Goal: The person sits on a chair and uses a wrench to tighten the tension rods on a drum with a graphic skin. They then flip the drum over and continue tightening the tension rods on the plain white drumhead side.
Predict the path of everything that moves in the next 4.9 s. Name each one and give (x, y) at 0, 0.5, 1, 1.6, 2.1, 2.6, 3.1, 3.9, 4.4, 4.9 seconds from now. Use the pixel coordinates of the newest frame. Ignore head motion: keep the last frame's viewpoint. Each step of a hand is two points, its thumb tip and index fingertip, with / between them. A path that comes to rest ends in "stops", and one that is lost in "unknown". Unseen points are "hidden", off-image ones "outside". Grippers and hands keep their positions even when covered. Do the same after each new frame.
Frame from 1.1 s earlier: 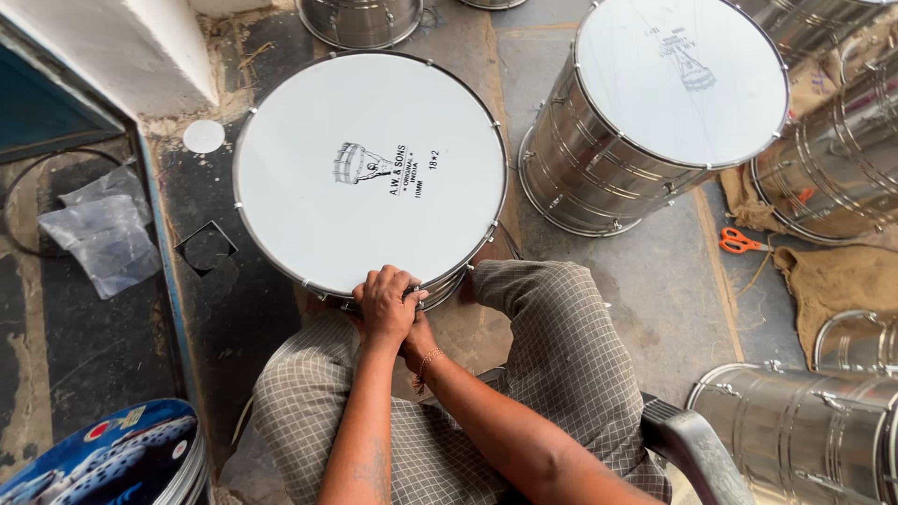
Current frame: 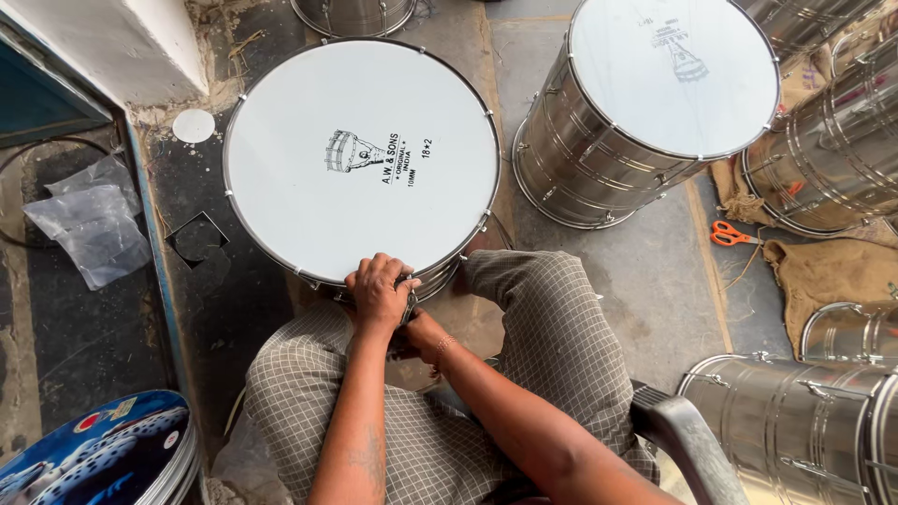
metal wrench: (411, 311) (424, 289) (407, 308) (423, 292) (405, 311) (416, 304) (409, 311) (464, 271) (455, 285) (442, 304)
left hand: (419, 281)/(407, 272) (418, 280)/(407, 271) (416, 279)/(405, 268) (417, 280)/(407, 269) (413, 287)/(401, 276) (414, 287)/(402, 276) (416, 285)/(404, 276) (438, 261)/(422, 248) (425, 238)/(424, 227) (440, 268)/(420, 259)
right hand: (391, 319)/(389, 319) (441, 305)/(439, 301) (393, 319)/(391, 319) (439, 292)/(441, 289) (384, 323)/(385, 318) (430, 313)/(432, 317) (387, 319)/(387, 314) (473, 296)/(473, 299) (457, 297)/(458, 296) (443, 318)/(433, 308)

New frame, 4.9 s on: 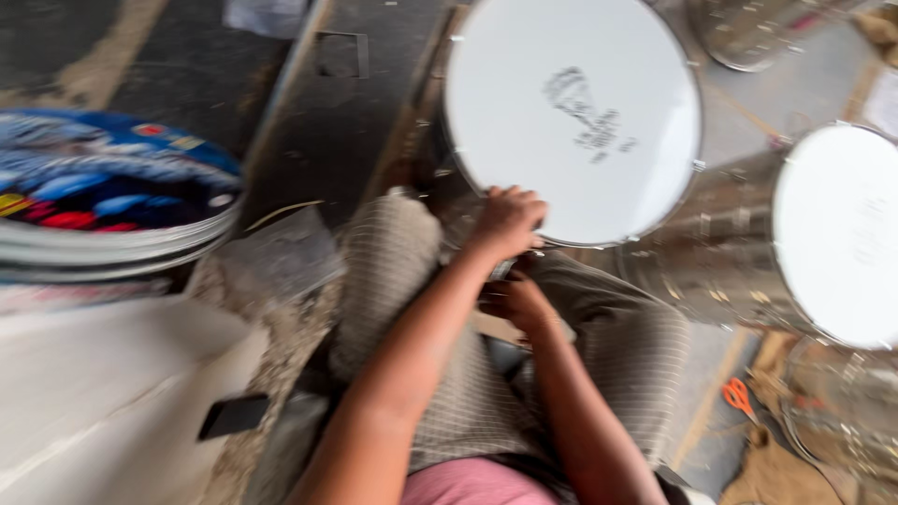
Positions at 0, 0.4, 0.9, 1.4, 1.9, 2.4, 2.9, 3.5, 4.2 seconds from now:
metal wrench: (502, 274) (509, 268) (517, 261) (511, 260) (505, 259) (475, 268) (508, 255) (512, 257) (517, 261)
right hand: (496, 285)/(490, 271) (453, 255)/(455, 244) (505, 271)/(504, 281) (461, 255)/(452, 252) (501, 269)/(499, 277) (464, 270)/(457, 264) (502, 270)/(499, 271) (462, 260)/(459, 259) (498, 277)/(493, 284)

